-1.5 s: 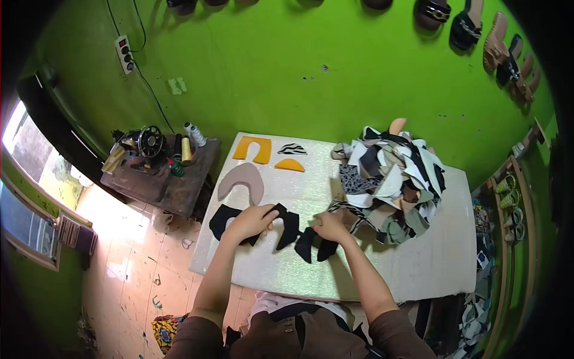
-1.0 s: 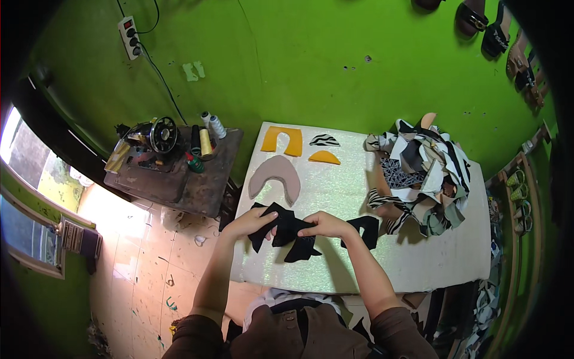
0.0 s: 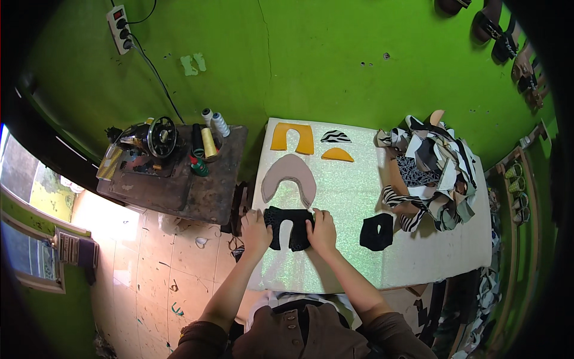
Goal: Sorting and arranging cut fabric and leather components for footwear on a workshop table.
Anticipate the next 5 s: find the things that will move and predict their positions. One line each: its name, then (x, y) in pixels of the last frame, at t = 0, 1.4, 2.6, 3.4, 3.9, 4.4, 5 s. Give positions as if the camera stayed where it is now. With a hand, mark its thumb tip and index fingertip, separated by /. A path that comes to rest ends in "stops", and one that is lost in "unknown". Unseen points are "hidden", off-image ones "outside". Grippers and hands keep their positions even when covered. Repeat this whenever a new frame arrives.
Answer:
black U-shaped fabric piece: (377, 231) (377, 231) (377, 231) (376, 233) (378, 236) (374, 235) (324, 235)
left hand: (267, 221)/(263, 212) (287, 227)/(286, 206) (329, 234)/(331, 224) (369, 243)/(365, 233) (370, 240)/(371, 226) (361, 233)/(361, 227) (300, 231)/(303, 230)
right hand: (308, 219)/(315, 211) (308, 237)/(317, 231) (347, 232)/(346, 216) (380, 240)/(382, 233) (384, 231)/(383, 225) (370, 238)/(371, 227) (333, 244)/(329, 241)

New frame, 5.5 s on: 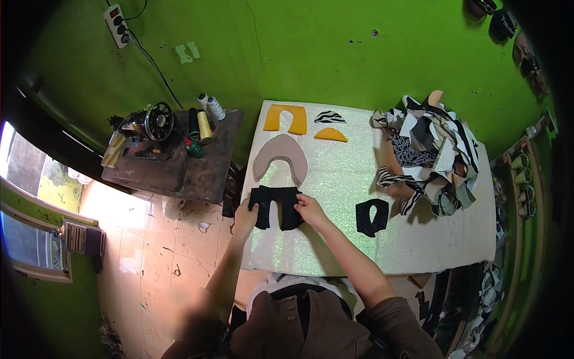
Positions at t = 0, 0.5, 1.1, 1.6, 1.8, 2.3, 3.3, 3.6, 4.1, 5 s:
black U-shaped fabric piece: (371, 216) (371, 216) (371, 216) (371, 216) (371, 216) (371, 216) (370, 222) (368, 218) (343, 210) (280, 203)
left hand: (256, 204)/(254, 200) (274, 208)/(270, 186) (276, 207)/(274, 192) (279, 215)/(278, 192) (276, 214)/(274, 193) (282, 211)/(276, 194) (367, 220)/(363, 207) (362, 218)/(359, 214) (323, 206)/(323, 206) (265, 199)/(261, 196)
right hand: (293, 205)/(289, 199) (296, 202)/(299, 185) (286, 205)/(288, 193) (283, 213)/(283, 193) (283, 214)/(287, 194) (300, 216)/(309, 199) (371, 220)/(372, 211) (371, 228)/(376, 218) (356, 211)/(353, 207) (300, 210)/(298, 203)

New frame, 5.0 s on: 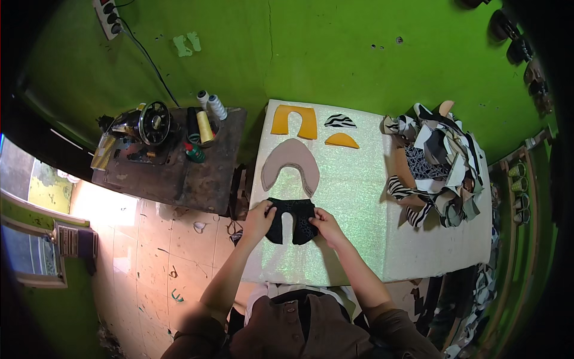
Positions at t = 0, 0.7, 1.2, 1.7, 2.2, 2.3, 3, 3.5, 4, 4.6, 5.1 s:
zebra-print half-moon piece: hidden hidden hidden hidden hidden hidden hidden hidden (452, 172) (434, 166) (388, 158)
left hand: (274, 208)/(269, 204) (285, 216)/(286, 197) (284, 214)/(285, 197) (284, 220)/(282, 200) (327, 216)/(325, 198) (350, 219)/(350, 201) (435, 208)/(438, 197) (442, 182)/(446, 162) (447, 174)/(442, 172) (429, 170)/(425, 168) (385, 165)/(380, 148)
right hand: (310, 219)/(306, 210) (295, 215)/(294, 198) (295, 214)/(296, 197) (292, 222)/(301, 202) (339, 222)/(342, 204) (357, 226)/(358, 210) (440, 215)/(442, 207) (455, 183)/(458, 173) (461, 173)/(461, 166) (442, 181)/(448, 161) (394, 175)/(396, 158)

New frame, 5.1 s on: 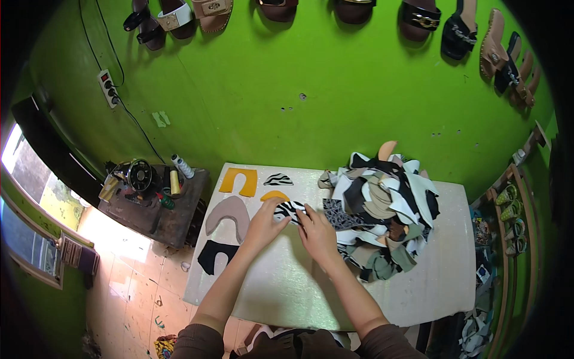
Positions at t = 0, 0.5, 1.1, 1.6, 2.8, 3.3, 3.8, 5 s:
zebra-print half-moon piece: (290, 211) (275, 195) (279, 183) stops
left hand: (288, 217)/(284, 202) (269, 205)/(270, 194) (270, 187)/(273, 181) (279, 204)/(281, 197) (341, 222)/(343, 217) (335, 227)/(334, 222) (328, 254)/(331, 246) (392, 246)/(392, 229)
right hand: (302, 227)/(300, 211) (283, 205)/(280, 196) (287, 189)/(285, 181) (280, 203)/(281, 193) (358, 230)/(355, 221) (358, 219)/(359, 218) (357, 241)/(358, 233) (407, 234)/(405, 226)

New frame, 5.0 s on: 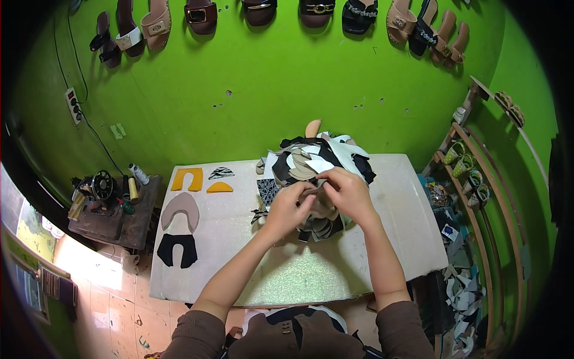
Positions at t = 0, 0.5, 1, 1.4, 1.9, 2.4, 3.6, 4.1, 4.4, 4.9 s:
sage green U-shaped piece: (316, 199) (301, 195) (275, 216) (254, 219) (217, 237) (221, 246) stops
left hand: (315, 198)/(312, 184) (293, 196)/(283, 177) (274, 206)/(276, 189) (258, 231)/(255, 213) (205, 235)/(213, 237) (208, 246)/(209, 238) (225, 248)/(224, 231) (280, 224)/(283, 214) (301, 216)/(305, 208) (306, 189)/(307, 183)
right hand: (327, 184)/(323, 178) (305, 188)/(303, 185) (284, 210)/(282, 199) (262, 215)/(264, 214) (233, 235)/(234, 229) (239, 244)/(240, 239) (236, 250)/(235, 238) (283, 226)/(284, 220) (310, 218)/(309, 213) (327, 181)/(329, 173)

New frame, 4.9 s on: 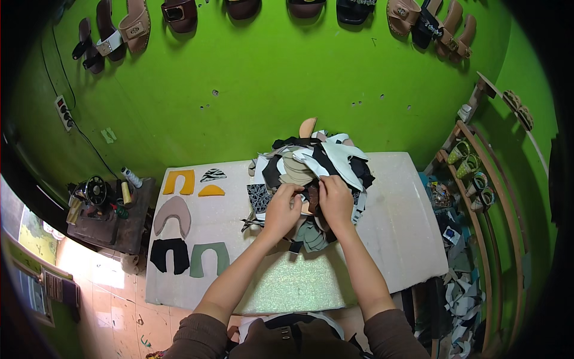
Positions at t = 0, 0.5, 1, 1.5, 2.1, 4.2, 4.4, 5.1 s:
white half-moon piece: (313, 168) (317, 182) (276, 200) (213, 217) (208, 207) (208, 200) stops
left hand: (297, 196)/(299, 189) (296, 185)/(304, 188) (271, 201)/(271, 194) (212, 220)/(211, 216) (203, 216)/(206, 209) (284, 191)/(287, 184) (283, 189)/(285, 182) (276, 175)/(276, 168)
right hand: (320, 186)/(323, 178) (324, 196)/(323, 192) (295, 205)/(291, 198) (231, 228)/(226, 218) (222, 219)/(221, 209) (316, 178)/(315, 171) (315, 181)/(311, 167) (314, 164)/(309, 157)

